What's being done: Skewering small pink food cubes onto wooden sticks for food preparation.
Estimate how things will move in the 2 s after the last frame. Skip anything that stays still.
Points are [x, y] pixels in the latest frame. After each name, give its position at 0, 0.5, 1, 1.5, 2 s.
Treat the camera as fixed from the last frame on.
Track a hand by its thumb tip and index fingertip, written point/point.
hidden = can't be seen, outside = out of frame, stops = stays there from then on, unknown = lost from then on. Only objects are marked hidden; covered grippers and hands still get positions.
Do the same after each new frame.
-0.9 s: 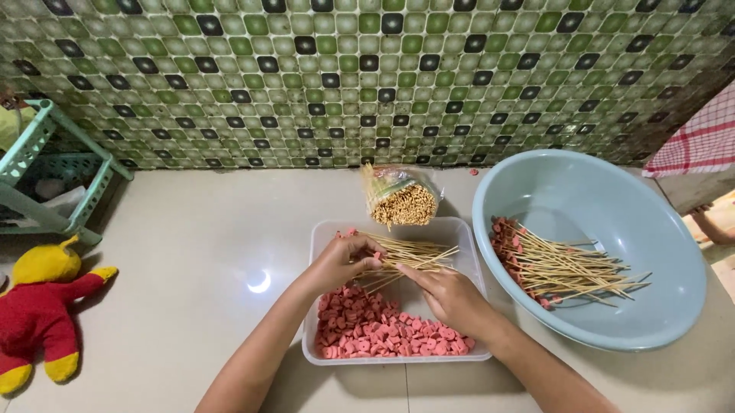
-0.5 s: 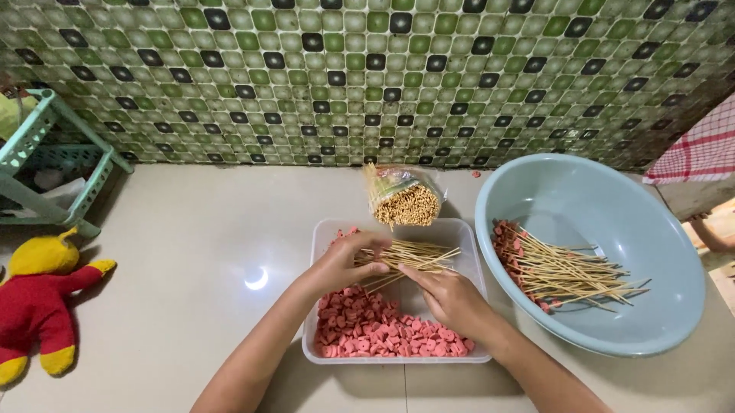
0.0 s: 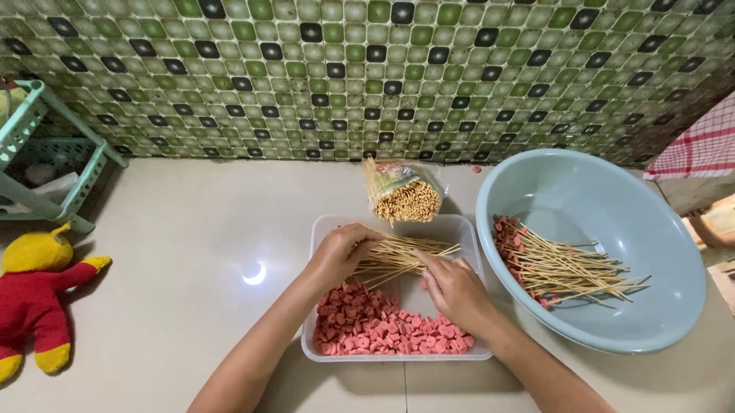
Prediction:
left hand: [372, 241]/[381, 238] [353, 244]/[365, 237] [365, 255]/[372, 245] [373, 257]/[378, 251] [371, 255]/[380, 243]
right hand: [428, 277]/[413, 255] [425, 277]/[410, 257] [420, 286]/[405, 275] [419, 310]/[407, 301] [420, 312]/[409, 302]

